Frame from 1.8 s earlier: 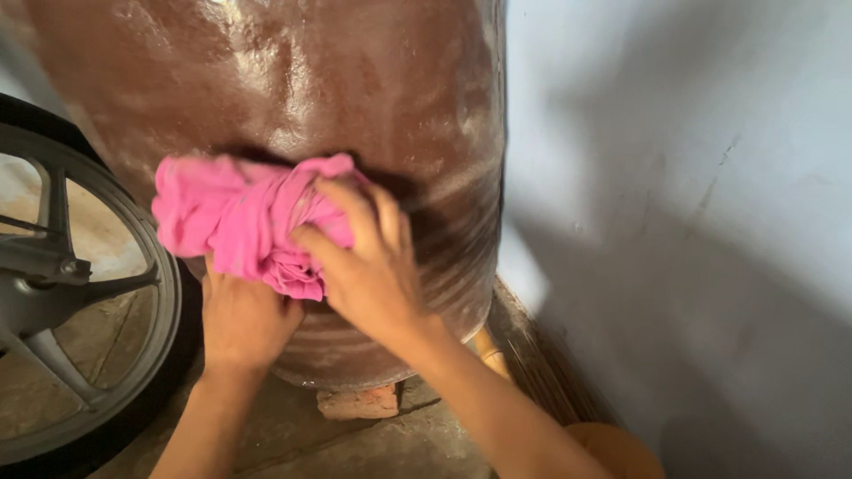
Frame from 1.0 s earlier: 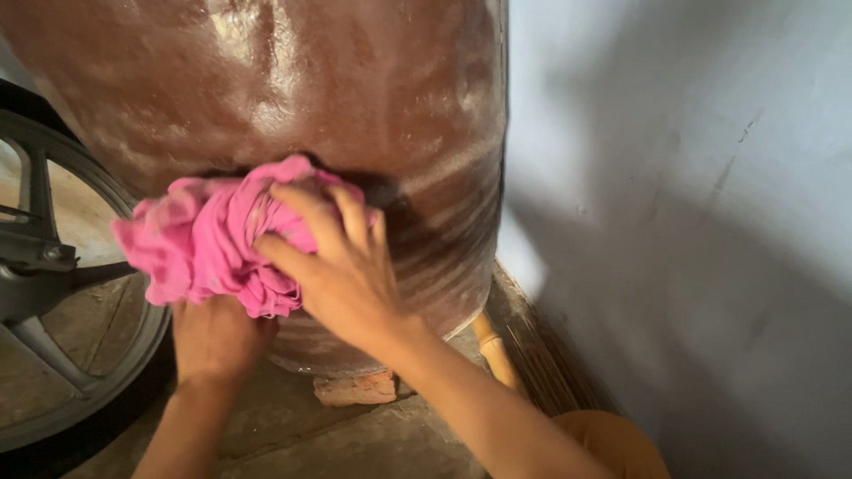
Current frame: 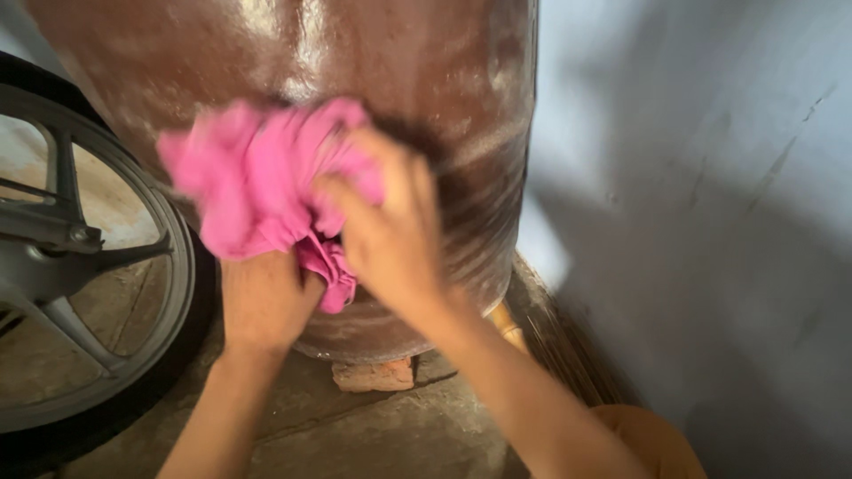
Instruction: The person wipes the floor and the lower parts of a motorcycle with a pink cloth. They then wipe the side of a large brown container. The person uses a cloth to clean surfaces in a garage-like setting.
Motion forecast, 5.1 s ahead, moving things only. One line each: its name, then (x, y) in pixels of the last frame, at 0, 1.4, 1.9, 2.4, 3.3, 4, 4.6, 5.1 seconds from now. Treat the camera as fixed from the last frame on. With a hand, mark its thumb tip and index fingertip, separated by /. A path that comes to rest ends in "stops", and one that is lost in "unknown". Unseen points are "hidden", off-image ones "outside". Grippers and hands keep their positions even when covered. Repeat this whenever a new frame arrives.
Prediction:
pink cloth: (266, 184) (275, 166) (298, 176) (235, 227) (183, 250) (222, 258) (278, 245) (221, 252)
left hand: (316, 261)/(296, 220) (316, 248)/(289, 210) (304, 224)/(244, 170) (240, 211)/(170, 159) (246, 227)/(189, 162) (224, 243)/(203, 190) (286, 328)/(246, 209) (205, 258)/(183, 203)
right hand: (347, 202)/(321, 178) (355, 185)/(335, 157) (349, 201)/(334, 176) (290, 247)/(265, 218) (260, 284)/(224, 261) (275, 275)/(243, 254) (255, 281)/(256, 235) (332, 198)/(326, 178)

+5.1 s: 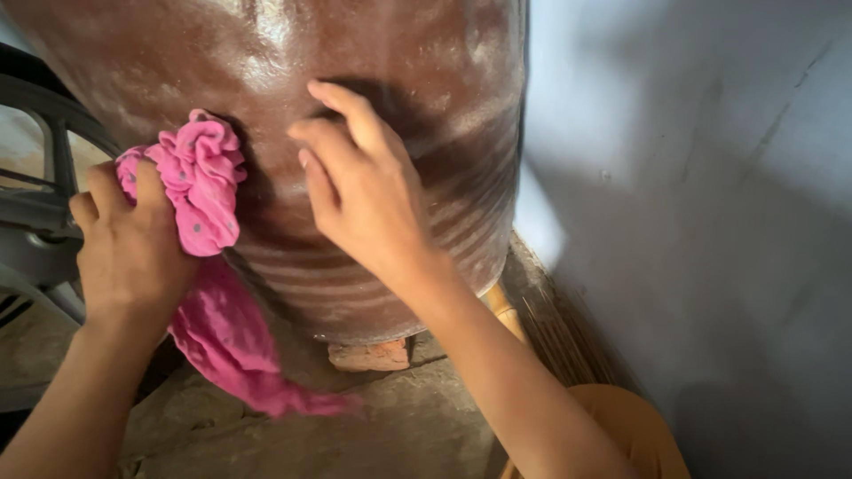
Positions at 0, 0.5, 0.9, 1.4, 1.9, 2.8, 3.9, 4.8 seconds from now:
pink cloth: (200, 226) (229, 212) (148, 237) (215, 172) (212, 169) (189, 162) (72, 122) (210, 211)
left hand: (183, 233)/(152, 175) (213, 245)/(227, 161) (161, 258)/(127, 169) (251, 196)/(221, 129) (234, 169)/(196, 113) (188, 194)/(169, 95) (93, 139)/outside (225, 208)/(136, 147)
right hand: (308, 163)/(298, 141) (310, 209)/(277, 185) (315, 200)/(258, 154) (303, 218)/(264, 170) (308, 224)/(263, 164) (317, 217)/(254, 162) (278, 228)/(272, 137) (298, 213)/(291, 122)

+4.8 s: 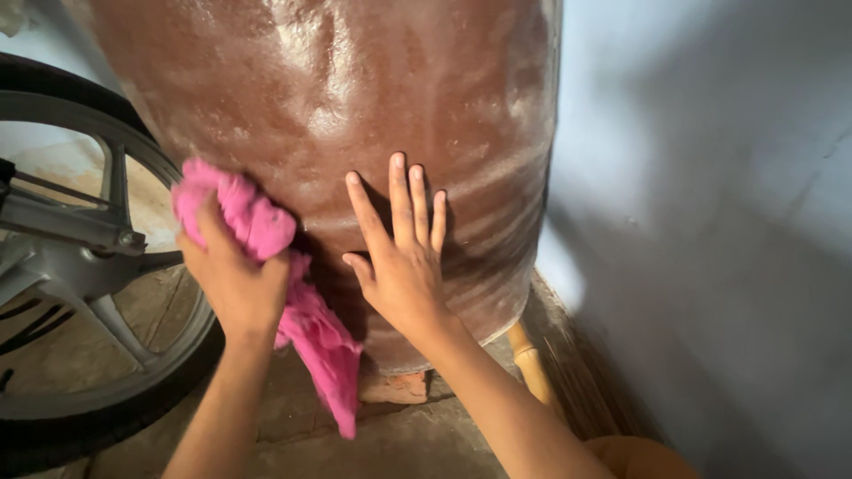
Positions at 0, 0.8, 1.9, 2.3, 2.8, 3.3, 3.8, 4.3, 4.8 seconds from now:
pink cloth: (266, 253) (296, 151) (328, 203) (297, 268) (319, 231) (300, 223) (244, 175) (272, 272) (304, 264)
left hand: (279, 250)/(212, 195) (310, 205)/(273, 107) (322, 234)/(321, 164) (318, 279)/(271, 201) (323, 263)/(309, 189) (316, 220)/(250, 151) (249, 184)/(191, 120) (286, 246)/(217, 218) (311, 248)/(248, 221)
right hand: (346, 257)/(352, 179) (362, 249)/(359, 172) (368, 250)/(365, 177) (361, 240)/(352, 184) (366, 247)/(350, 217) (366, 255)/(338, 222) (361, 253)/(330, 212) (357, 253)/(329, 212) (340, 257)/(320, 219)

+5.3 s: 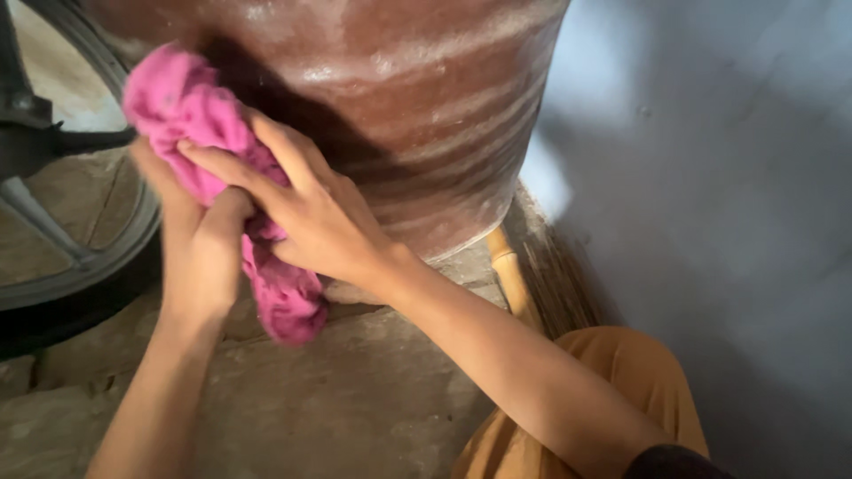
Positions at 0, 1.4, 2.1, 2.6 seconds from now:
pink cloth: (220, 153) (368, 190) (362, 179) (368, 156)
left hand: (229, 201)/(178, 129) (302, 158)/(274, 75) (301, 185)/(275, 111) (294, 217)/(267, 151)
right hand: (271, 213)/(205, 159) (365, 233)/(368, 143) (365, 231)/(347, 140) (393, 186)/(353, 120)

